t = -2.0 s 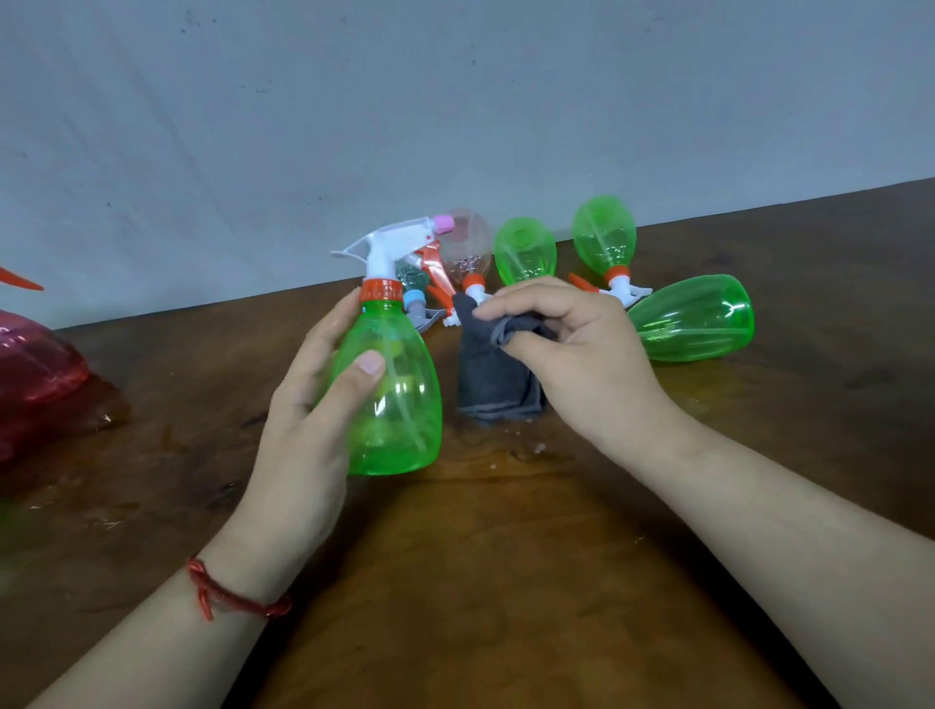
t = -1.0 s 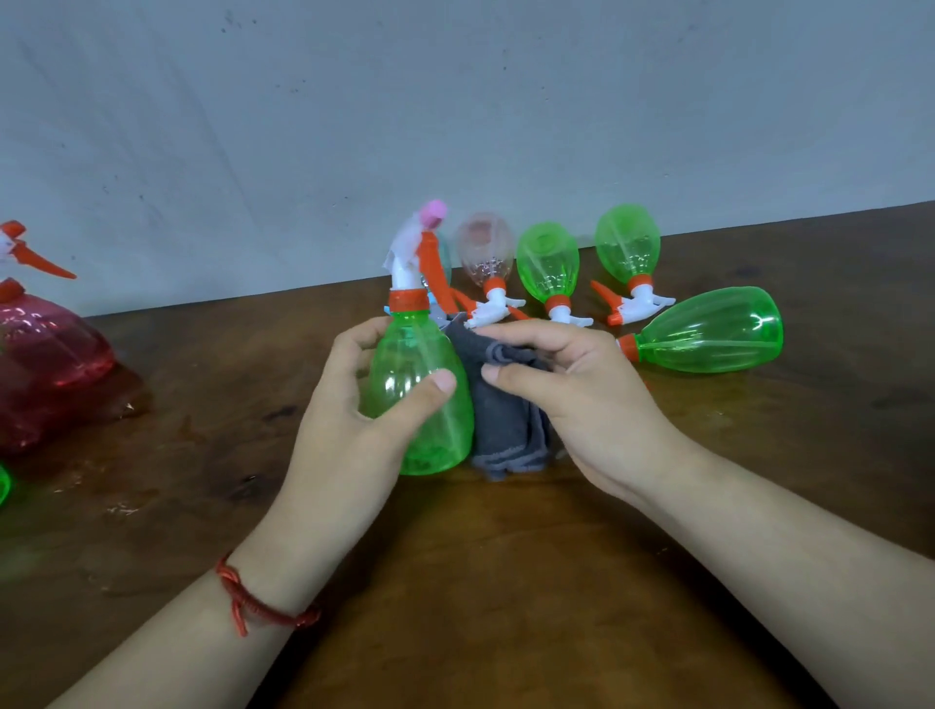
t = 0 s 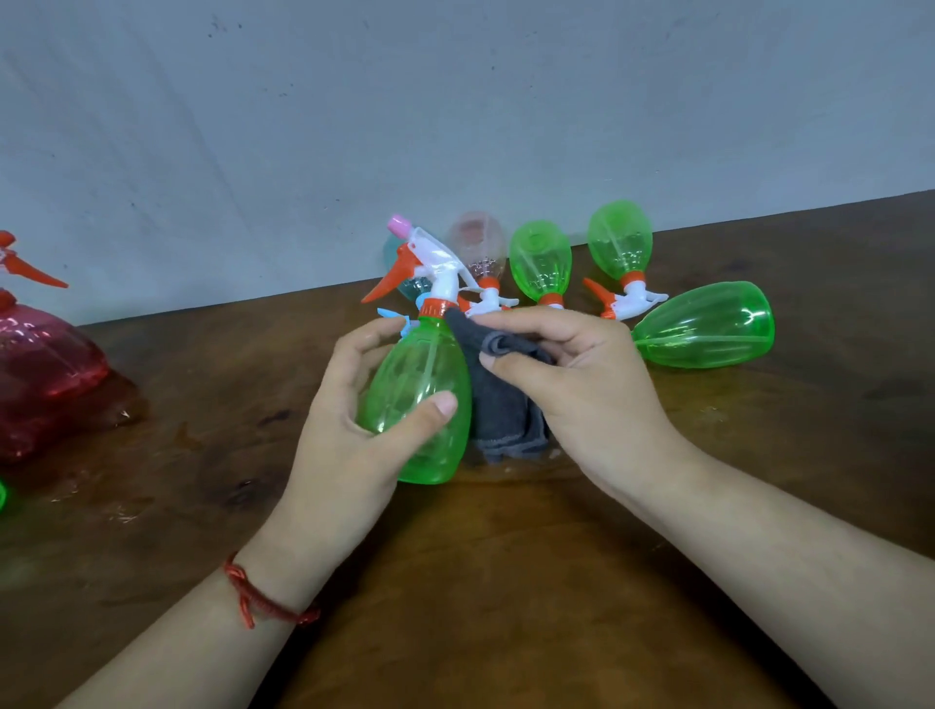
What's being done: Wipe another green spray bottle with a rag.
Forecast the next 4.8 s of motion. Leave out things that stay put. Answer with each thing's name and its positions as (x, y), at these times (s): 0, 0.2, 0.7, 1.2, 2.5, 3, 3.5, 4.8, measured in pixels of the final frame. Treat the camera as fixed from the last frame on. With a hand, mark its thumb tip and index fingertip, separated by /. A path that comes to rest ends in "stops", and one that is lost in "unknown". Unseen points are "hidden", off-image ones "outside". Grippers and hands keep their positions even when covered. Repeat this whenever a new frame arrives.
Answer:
green spray bottle with pink nozzle: (419, 387) (426, 396) (456, 424) (451, 421) (446, 412) (446, 417) (420, 380) outside
dark grey rag: (504, 395) (568, 287) (495, 307) (498, 315) (494, 306) (524, 312) (502, 378) outside
left hand: (442, 397)/(409, 330) (437, 403)/(426, 340) (482, 425)/(473, 367) (454, 405)/(459, 356) (453, 404)/(447, 355) (462, 415)/(454, 368) (409, 371)/(389, 327) outside
right hand: (492, 353)/(484, 314) (587, 272)/(585, 225) (518, 345)/(459, 312) (542, 327)/(482, 311) (539, 332)/(479, 296) (559, 315)/(505, 273) (516, 352)/(471, 313) outside

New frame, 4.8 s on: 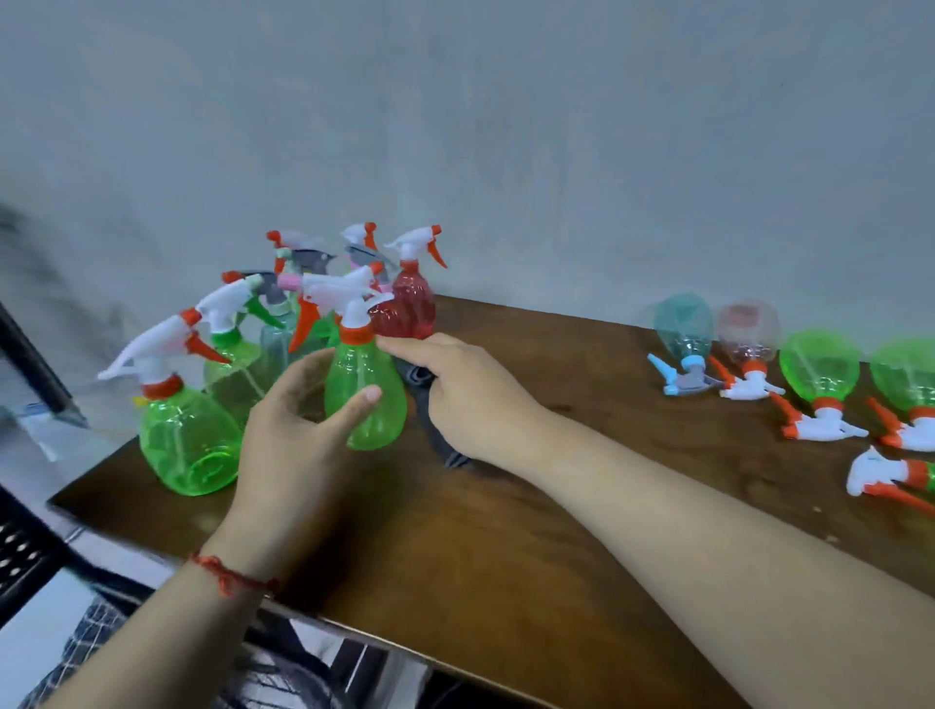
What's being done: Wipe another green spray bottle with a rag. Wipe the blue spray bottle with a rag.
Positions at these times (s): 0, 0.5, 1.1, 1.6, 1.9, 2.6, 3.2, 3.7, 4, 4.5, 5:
green spray bottle with pink nozzle: (364, 383) (319, 394) (305, 411) (305, 411) (305, 411) (305, 411) (305, 411) (305, 411) (305, 411) (305, 411) hidden
dark grey rag: (431, 409) (375, 434) (601, 454) (881, 440) (889, 437) (911, 422) (903, 428) (890, 428) (885, 450) (834, 436) (853, 437)
blue spray bottle: (685, 330) (685, 330) (685, 330) (685, 330) (687, 331) (643, 318) (671, 421) (670, 422) (692, 384) (727, 412) (749, 434)
left hand: (387, 384)/(345, 346) (321, 400)/(273, 366) (572, 412)/(572, 408) (745, 376)/(751, 385) (663, 330)/(705, 315) (695, 339)/(667, 306) (743, 413)/(693, 381) (734, 470)/(690, 381) (771, 411)/(709, 352) (798, 429)/(747, 345) (838, 514)/(777, 367)
right hand: (450, 382)/(386, 337) (381, 398)/(326, 354) (599, 411)/(586, 380) (838, 437)/(832, 422) (861, 422)/(851, 419) (864, 419)/(919, 461) (851, 444)/(918, 465) (843, 442)/(908, 466) (911, 383)/(850, 402) (875, 376)/(839, 398) (845, 413)/(846, 389)

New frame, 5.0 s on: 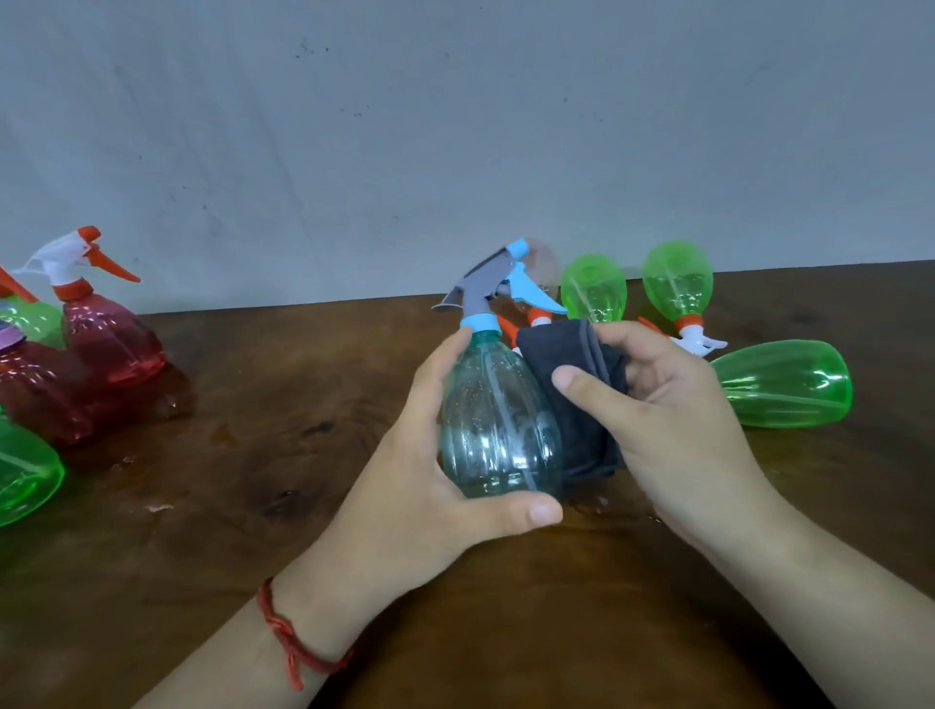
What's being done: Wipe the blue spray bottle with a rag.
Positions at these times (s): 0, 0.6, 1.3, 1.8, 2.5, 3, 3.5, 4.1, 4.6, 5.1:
dark grey rag: (577, 398) (574, 399) (526, 425) (537, 423) (538, 398) (509, 429) (569, 397) (521, 432) (547, 401) (542, 394)
blue spray bottle: (497, 412) (507, 429) (458, 394) (473, 402) (490, 413) (435, 384) (514, 429) (435, 384) (498, 421) (507, 434)
left hand: (561, 510)/(482, 332) (549, 523)/(507, 355) (521, 476)/(448, 333) (525, 487)/(460, 340) (538, 503)/(480, 349) (507, 452)/(420, 330) (559, 525)/(512, 359) (503, 448)/(420, 330) (541, 510)/(485, 360) (549, 529)/(505, 366)
right hand: (565, 370)/(561, 339) (572, 384)/(539, 345) (556, 417)/(500, 393) (567, 415)/(511, 376) (566, 405)/(518, 348) (547, 430)/(485, 386) (577, 388)/(531, 348) (558, 422)/(497, 384) (565, 395)/(516, 350) (568, 394)/(517, 366)

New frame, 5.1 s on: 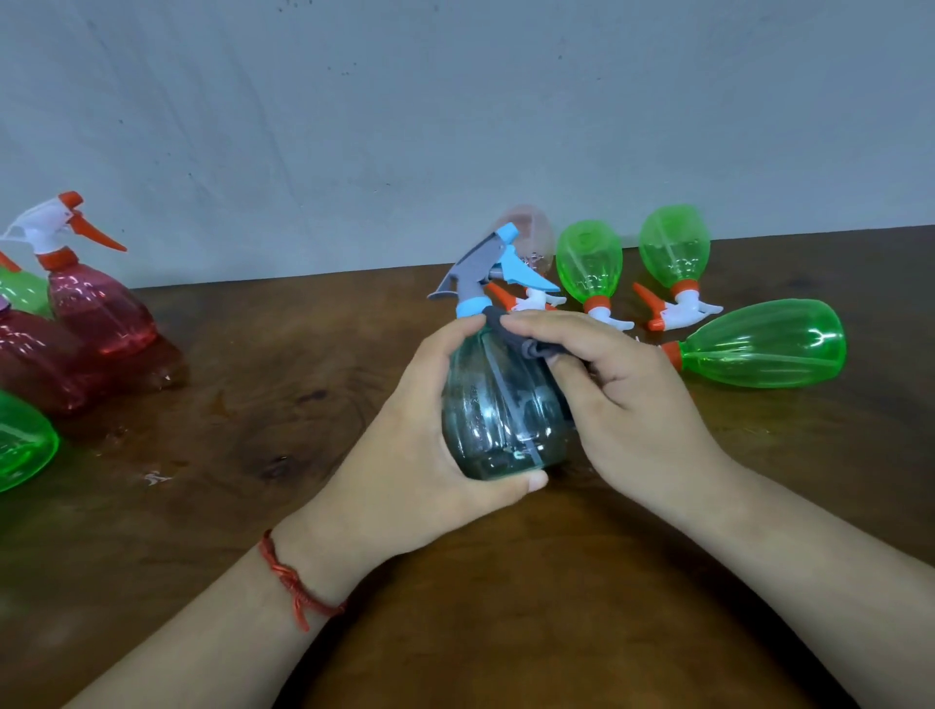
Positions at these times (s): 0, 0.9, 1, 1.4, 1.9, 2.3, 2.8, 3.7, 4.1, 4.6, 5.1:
dark grey rag: (535, 351) (543, 346) (551, 346) (535, 352) (489, 376) (548, 340) (534, 356) (528, 348) (541, 347) (524, 361) (510, 372)
blue spray bottle: (501, 396) (500, 396) (497, 392) (497, 396) (428, 359) (496, 378) (500, 402) (499, 393) (509, 395) (468, 371) (452, 361)
left hand: (542, 482)/(497, 321) (533, 479)/(489, 322) (529, 477)/(479, 319) (532, 479)/(491, 327) (500, 409)/(422, 299) (540, 457)/(472, 317) (531, 487)/(492, 330) (541, 472)/(483, 320) (546, 484)/(498, 322) (520, 443)/(454, 304) (515, 421)/(439, 301)
right hand: (561, 352)/(510, 322) (559, 350)/(512, 312) (560, 350)/(517, 305) (556, 360)/(509, 323) (546, 384)/(479, 357) (563, 348)/(516, 302) (557, 364)/(510, 327) (565, 360)/(510, 310) (556, 361)/(516, 316) (505, 418)/(495, 330) (547, 370)/(494, 331)

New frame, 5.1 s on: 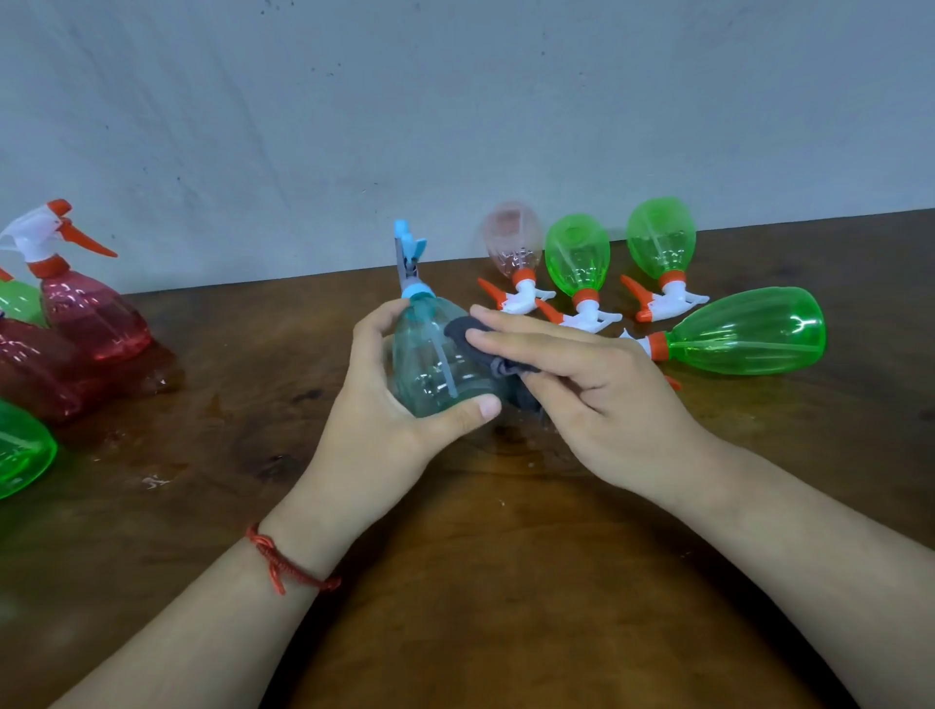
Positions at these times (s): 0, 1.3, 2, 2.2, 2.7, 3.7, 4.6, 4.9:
dark grey rag: (497, 365) (476, 365) (535, 346) (525, 342) (465, 379) (513, 349) (524, 358) (545, 347)
blue spray bottle: (440, 357) (431, 350) (492, 390) (494, 391) (424, 359) (480, 382) (463, 368) (490, 379)
left hand: (502, 414)/(425, 299) (500, 406)/(416, 288) (521, 469)/(476, 330) (529, 466)/(477, 323) (487, 408)/(421, 300) (520, 458)/(462, 316) (506, 434)/(439, 307) (512, 457)/(476, 319)
right hand: (533, 363)/(479, 327) (530, 372)/(471, 351) (549, 343)/(506, 309) (544, 345)/(500, 316) (532, 388)/(465, 378) (543, 357)/(489, 321) (537, 350)/(491, 304) (555, 340)/(511, 299)

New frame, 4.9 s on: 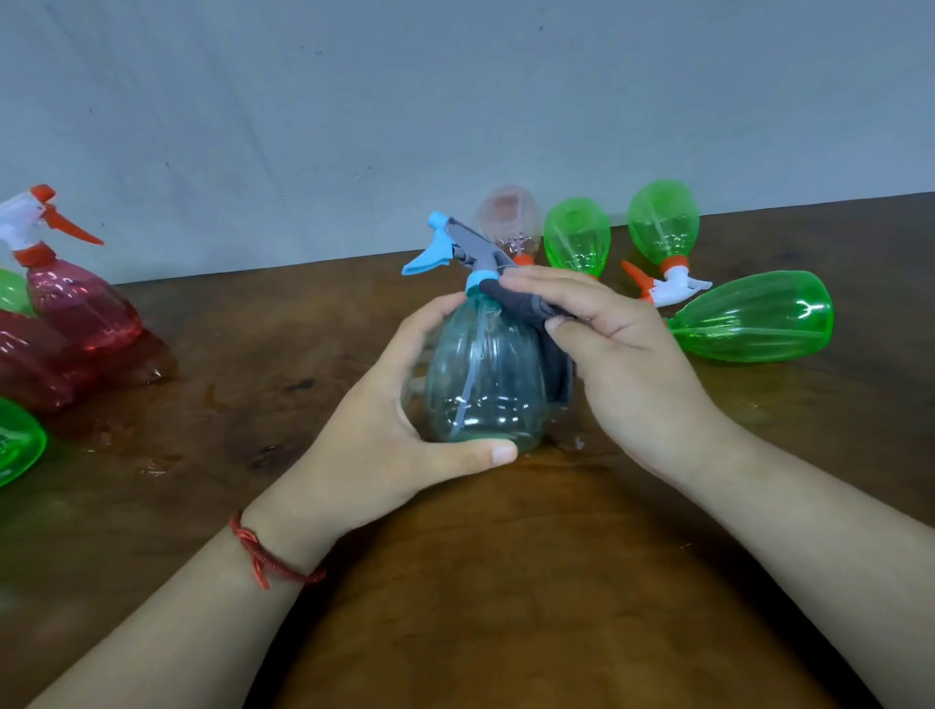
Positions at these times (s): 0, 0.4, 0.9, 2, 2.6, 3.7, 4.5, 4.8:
dark grey rag: (541, 333) (516, 335) (471, 357) (512, 333) (486, 369) (502, 340) (532, 310) (535, 318)
blue spray bottle: (484, 367) (472, 366) (414, 336) (478, 372) (422, 339) (471, 367) (485, 365) (482, 363)
left hand: (506, 448)/(470, 305) (508, 443)/(458, 299) (478, 381)/(400, 274) (518, 446)/(466, 299) (484, 403)/(406, 273) (514, 443)/(460, 294) (519, 452)/(461, 297) (520, 454)/(464, 294)
right hand: (552, 326)/(506, 284) (542, 333)/(486, 298) (529, 363)/(454, 345) (546, 334)/(488, 305) (533, 358)/(463, 333) (542, 340)/(482, 317) (544, 323)/(497, 278) (550, 330)/(502, 280)

